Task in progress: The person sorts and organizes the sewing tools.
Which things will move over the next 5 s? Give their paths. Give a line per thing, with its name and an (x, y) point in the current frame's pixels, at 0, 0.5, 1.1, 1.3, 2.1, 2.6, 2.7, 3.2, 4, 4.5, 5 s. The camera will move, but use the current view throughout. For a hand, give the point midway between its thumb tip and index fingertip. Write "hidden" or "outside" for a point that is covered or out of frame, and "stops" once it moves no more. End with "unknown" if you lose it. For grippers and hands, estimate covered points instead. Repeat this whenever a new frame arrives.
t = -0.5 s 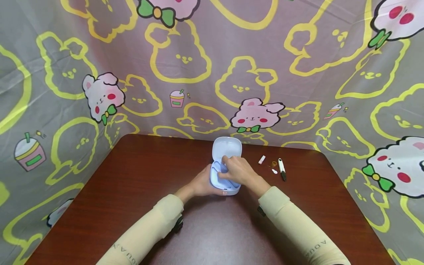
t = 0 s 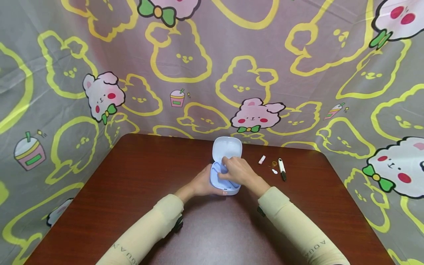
right hand: (221, 172) (220, 172) (222, 175) (225, 179) (233, 177) (241, 179) (243, 179) (254, 175) (279, 165) (282, 169) (282, 172)

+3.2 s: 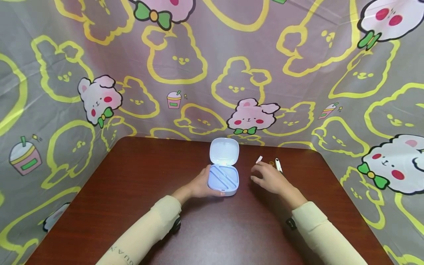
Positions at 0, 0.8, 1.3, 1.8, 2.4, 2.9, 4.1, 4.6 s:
white and black thread snips: (279, 166) (279, 166) (278, 166) (279, 166) (278, 166) (278, 165) (268, 166) (258, 165)
right hand: (251, 175) (275, 165) (279, 169) (279, 172) (278, 172) (278, 172) (269, 170) (261, 171)

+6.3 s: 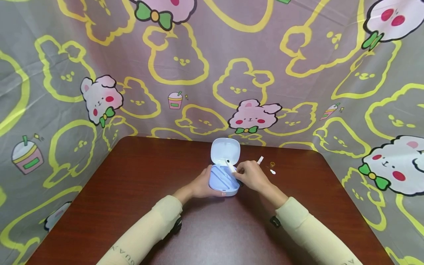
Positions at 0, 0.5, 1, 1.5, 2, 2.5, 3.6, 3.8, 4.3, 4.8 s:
white and black thread snips: (233, 169) (227, 171) (224, 174) (224, 175) (224, 177) stops
right hand: (234, 174) (229, 176) (227, 179) (227, 179) (227, 179) (227, 181) (237, 179) (238, 178) (246, 168) (258, 161)

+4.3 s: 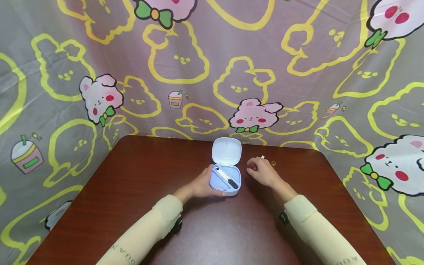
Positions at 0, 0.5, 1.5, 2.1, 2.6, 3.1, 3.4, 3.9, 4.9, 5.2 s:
small pink-white needle case: (262, 157) (260, 160) (258, 158) (253, 158) (251, 161) (249, 163) (248, 162) (244, 164) (233, 170) (231, 170)
right hand: (247, 168) (259, 160) (257, 160) (256, 161) (254, 165) (253, 166) (251, 166) (248, 168) (235, 172) (234, 172)

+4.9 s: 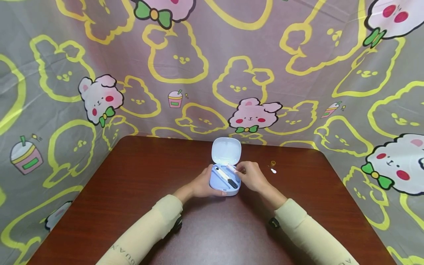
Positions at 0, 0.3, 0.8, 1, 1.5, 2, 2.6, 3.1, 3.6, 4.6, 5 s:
right hand: (235, 172) (234, 172) (233, 172) (233, 173) (233, 173) (239, 173) (248, 171) (261, 166) (273, 164) (271, 164) (267, 163)

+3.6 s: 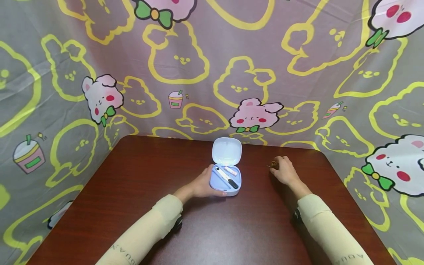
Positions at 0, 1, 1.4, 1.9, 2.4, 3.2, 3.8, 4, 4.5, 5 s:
gold ring thimble: (274, 163) (271, 164) (267, 164) (258, 164) (247, 165) (229, 172) (220, 174) (218, 175) stops
right hand: (273, 164) (272, 164) (268, 163) (259, 163) (247, 165) (228, 172) (219, 175) (216, 176) stops

